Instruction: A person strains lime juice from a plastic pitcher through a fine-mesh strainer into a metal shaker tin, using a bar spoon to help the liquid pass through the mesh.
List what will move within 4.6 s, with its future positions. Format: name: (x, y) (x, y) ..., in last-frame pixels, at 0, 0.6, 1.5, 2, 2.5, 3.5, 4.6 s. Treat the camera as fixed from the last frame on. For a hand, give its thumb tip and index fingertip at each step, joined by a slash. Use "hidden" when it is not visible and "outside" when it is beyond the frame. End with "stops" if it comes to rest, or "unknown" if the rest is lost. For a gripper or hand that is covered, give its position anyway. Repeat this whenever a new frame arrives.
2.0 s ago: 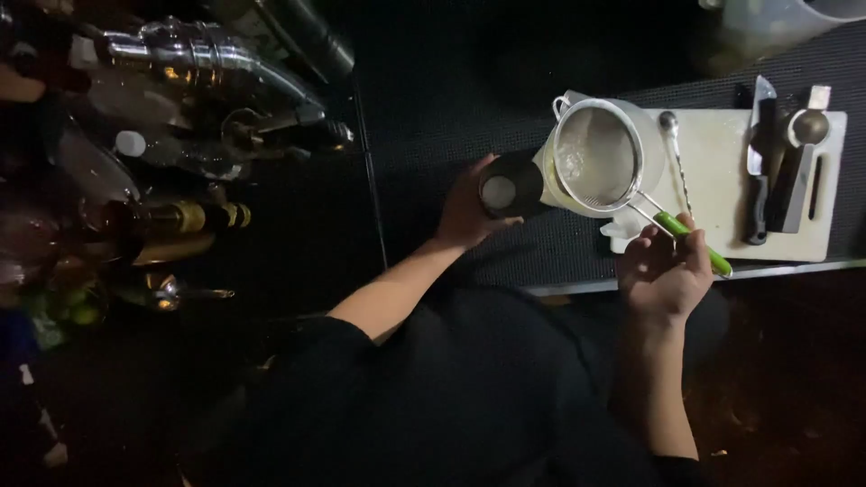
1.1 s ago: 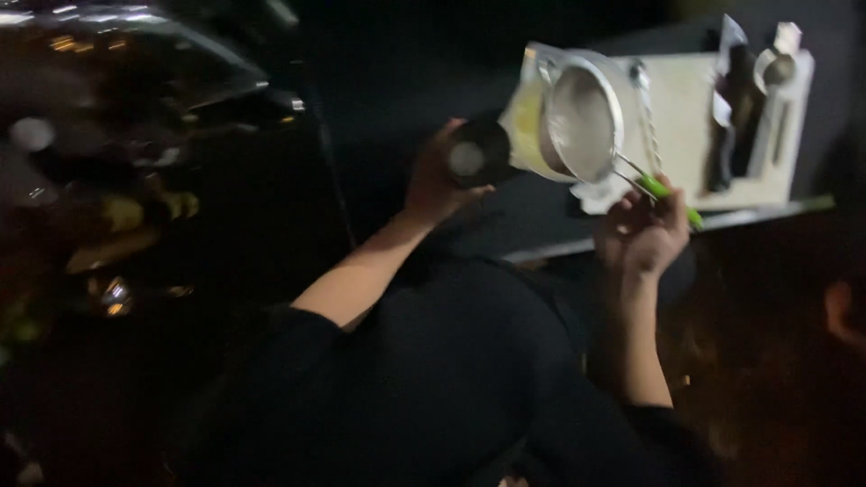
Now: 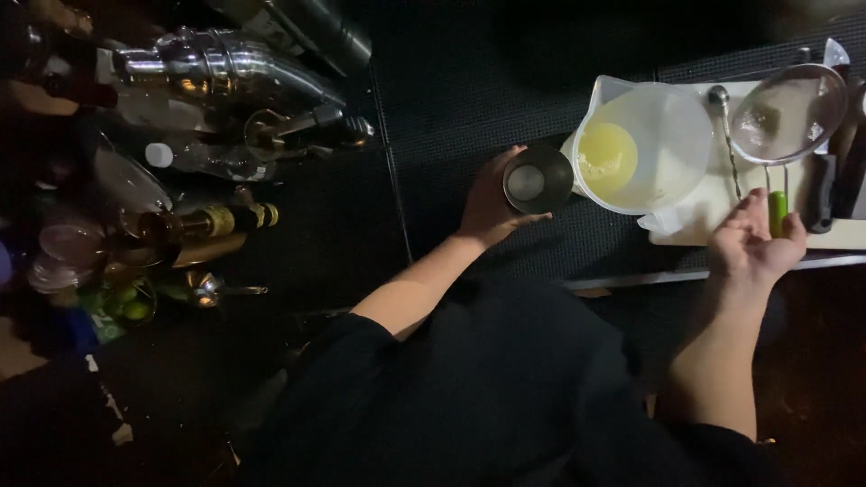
translucent plastic pitcher: (641, 147) (640, 148) (661, 215) (666, 217) (664, 201) (735, 187) (628, 157)
metal shaker tin: (537, 180) (535, 181) (552, 189) (568, 183) (567, 176) (567, 184) (503, 182)
left hand: (549, 218)/(523, 152) (543, 218)/(513, 151) (563, 212)/(553, 156) (577, 211)/(566, 149) (581, 212)/(563, 139) (583, 208)/(577, 144) (522, 216)/(481, 150)
right hand: (790, 209)/(770, 194) (649, 214)/(652, 224) (690, 245)/(732, 233) (682, 242)/(749, 241) (664, 228)/(728, 215) (603, 224)/(655, 219) (735, 219)/(750, 218)

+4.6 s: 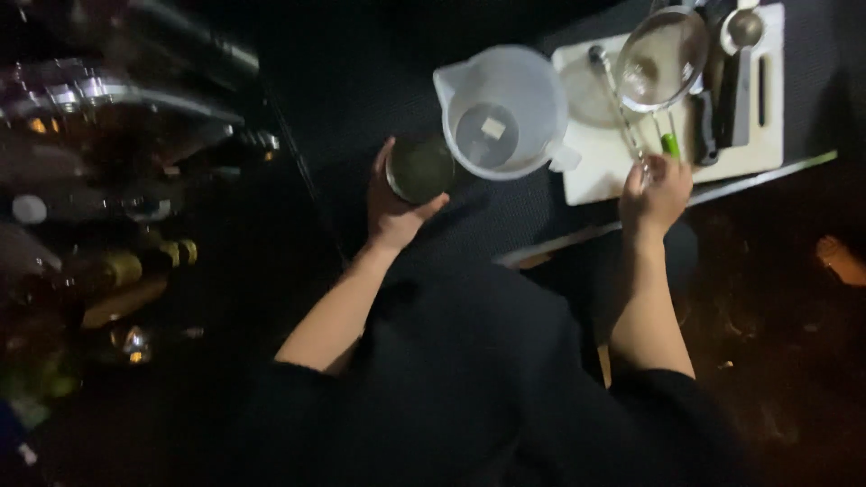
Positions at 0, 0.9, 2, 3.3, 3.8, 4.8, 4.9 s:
fine-mesh strainer with green handle: (663, 61) (666, 45) (509, 111) stops
metal shaker tin: (418, 169) (394, 163) (436, 131) (423, 126) (401, 121) stops
twisted metal bar spoon: (626, 124) (626, 124) (635, 143) hidden (630, 202) (604, 222) (609, 209)
left hand: (445, 200)/(388, 142) (426, 189)/(359, 138) (451, 162)/(393, 92) (438, 149)/(425, 81) (441, 135)/(442, 79) (420, 97)/(453, 79) (423, 101)/(456, 82)
right hand: (640, 165)/(652, 161) (700, 141)/(703, 130) (653, 157)/(654, 155) unknown

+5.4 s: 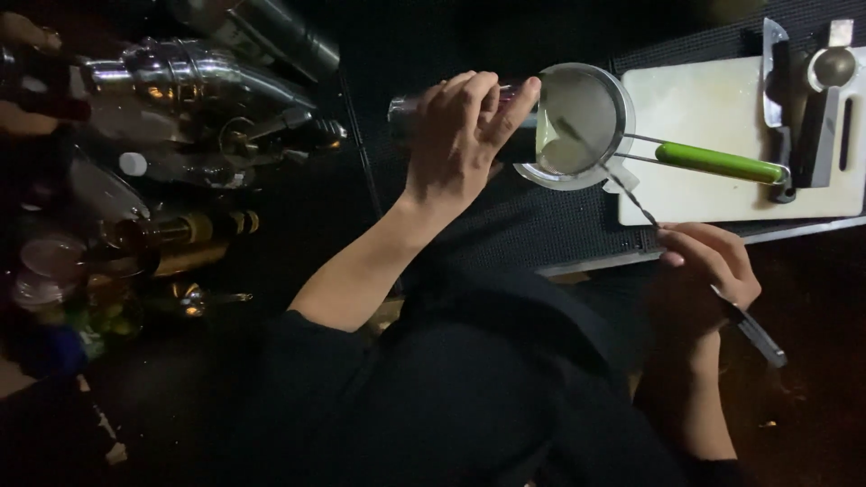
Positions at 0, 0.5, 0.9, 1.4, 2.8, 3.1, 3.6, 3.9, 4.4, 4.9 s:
metal shaker tin: (471, 118) (472, 111) (476, 115) (477, 121) (499, 111) (514, 110) (499, 110) (498, 92) (499, 89) (486, 97)
twisted metal bar spoon: (660, 230) (655, 232) (657, 231) (657, 231) (668, 246) (669, 255) stops
left hand: (495, 106)/(530, 87) (488, 102)/(531, 82) (491, 103)/(534, 83) (493, 98)/(537, 86) (542, 112)/(572, 93) (549, 115)/(584, 96) (521, 95)/(571, 97) (527, 82)/(583, 90) (537, 96)/(597, 92) (494, 131)/(590, 107)
right hand: (668, 253)/(665, 233) (660, 250)/(660, 240) (661, 246)/(661, 236) (655, 243)/(657, 239) (667, 268)/(665, 252) (668, 271)/(658, 255) (675, 282)/(667, 261) (667, 279)/(666, 263) (669, 277)/(666, 258) (675, 279)/(661, 258)

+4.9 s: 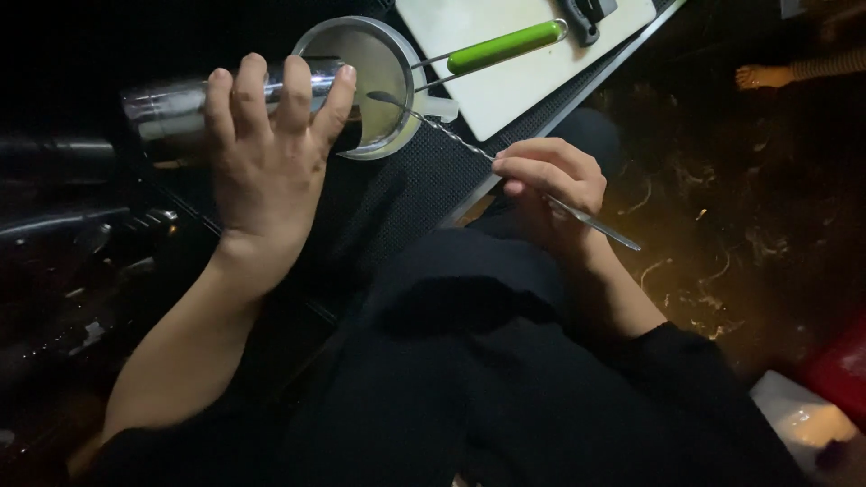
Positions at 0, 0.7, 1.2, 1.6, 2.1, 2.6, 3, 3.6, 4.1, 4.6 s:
metal shaker tin: (246, 111) (298, 109) (308, 190) (327, 186) (332, 191) (333, 190) (331, 190) (332, 192) (300, 178) (301, 180)
twisted metal bar spoon: (498, 161) (496, 161) (485, 160) (491, 165) (480, 166) (479, 165) (471, 168) (479, 164) (684, 62) (532, 57)
left hand: (289, 136)/(348, 65) (322, 120)/(247, 70) (354, 204)/(264, 178) (369, 206)/(292, 174) (369, 208)/(296, 175) (372, 208)/(299, 176) (372, 211)/(299, 178) (370, 209)/(296, 175) (346, 189)/(259, 167) (348, 190)/(263, 165)
right hand: (512, 184)/(495, 169) (509, 185)/(495, 169) (488, 185)/(476, 170) (486, 188)/(476, 173) (482, 192)/(471, 176) (479, 188)/(472, 173) (477, 194)/(468, 175) (484, 191)/(477, 173) (723, 89)/(699, 70) (567, 71)/(554, 75)

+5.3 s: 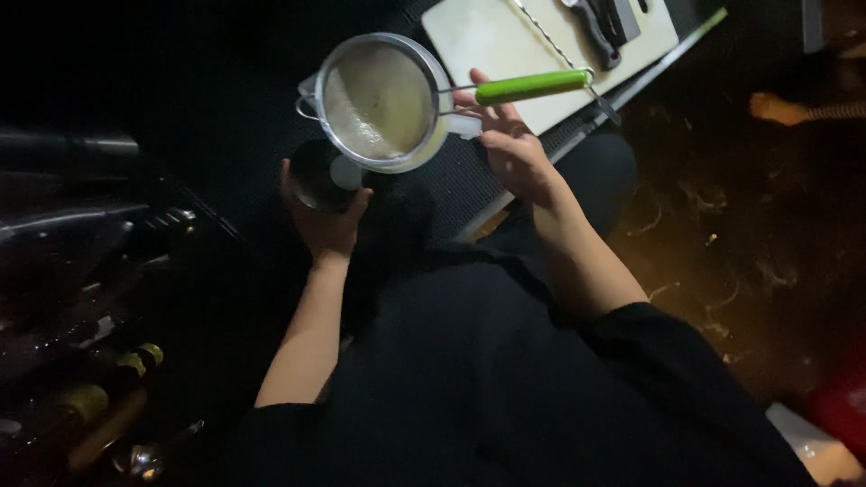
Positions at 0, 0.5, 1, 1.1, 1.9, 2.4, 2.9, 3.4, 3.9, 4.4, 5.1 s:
fine-mesh strainer with green handle: (379, 101) (397, 105) (537, 26) (560, 21) outside stops
translucent plastic pitcher: (382, 106) (382, 106) (382, 106) (382, 106) (382, 106) (383, 99) (488, 138) (492, 140) (445, 186) (451, 183) (479, 171)
metal shaker tin: (326, 176) (327, 175) (325, 177) (323, 177) (307, 184) (325, 174) (357, 168) (377, 178) (363, 194) (375, 181) (386, 174)
left hand: (366, 189)/(285, 162) (368, 189)/(294, 161) (369, 189)/(288, 162) (368, 190)/(290, 163) (367, 209)/(327, 178) (368, 191)/(292, 161) (388, 195)/(326, 145) (407, 210)/(357, 158) (400, 214)/(332, 168) (410, 204)/(343, 159) (417, 194)/(370, 144)
right hand: (484, 133)/(476, 72) (525, 76)/(500, 81) (606, 53)/(581, 48) (620, 48)/(596, 38) (527, 101)/(515, 93) (449, 143)/(452, 116) (545, 176)/(543, 153) (576, 182)/(580, 154) (552, 194)/(552, 166) (557, 197)/(563, 167) (569, 188)/(569, 165)

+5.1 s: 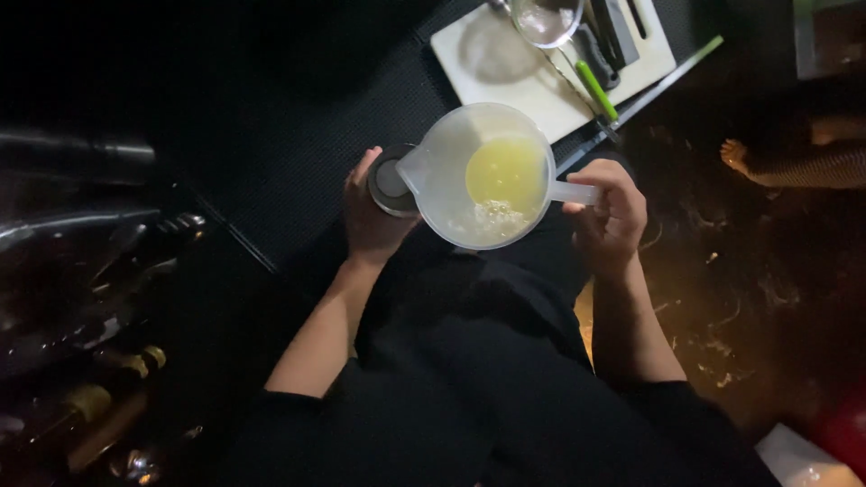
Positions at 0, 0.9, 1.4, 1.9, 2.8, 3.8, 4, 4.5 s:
translucent plastic pitcher: (483, 176) (499, 165) (509, 159) (483, 166) (457, 159) (463, 140) (463, 140) (448, 128)
metal shaker tin: (394, 183) (389, 176) (388, 172) (389, 178) (401, 170) (407, 166) (408, 167) (400, 176)
left hand: (423, 202)/(379, 153) (416, 197)/(372, 150) (419, 194)/(373, 150) (422, 196)/(378, 144) (435, 190)/(375, 145) stops
right hand: (569, 197)/(570, 175) (564, 194)/(561, 166) (562, 191)/(561, 164) (571, 189)/(567, 162) (496, 169)/(498, 129) (469, 179)/(447, 133) (461, 181)/(433, 136) (426, 186)/(379, 159)

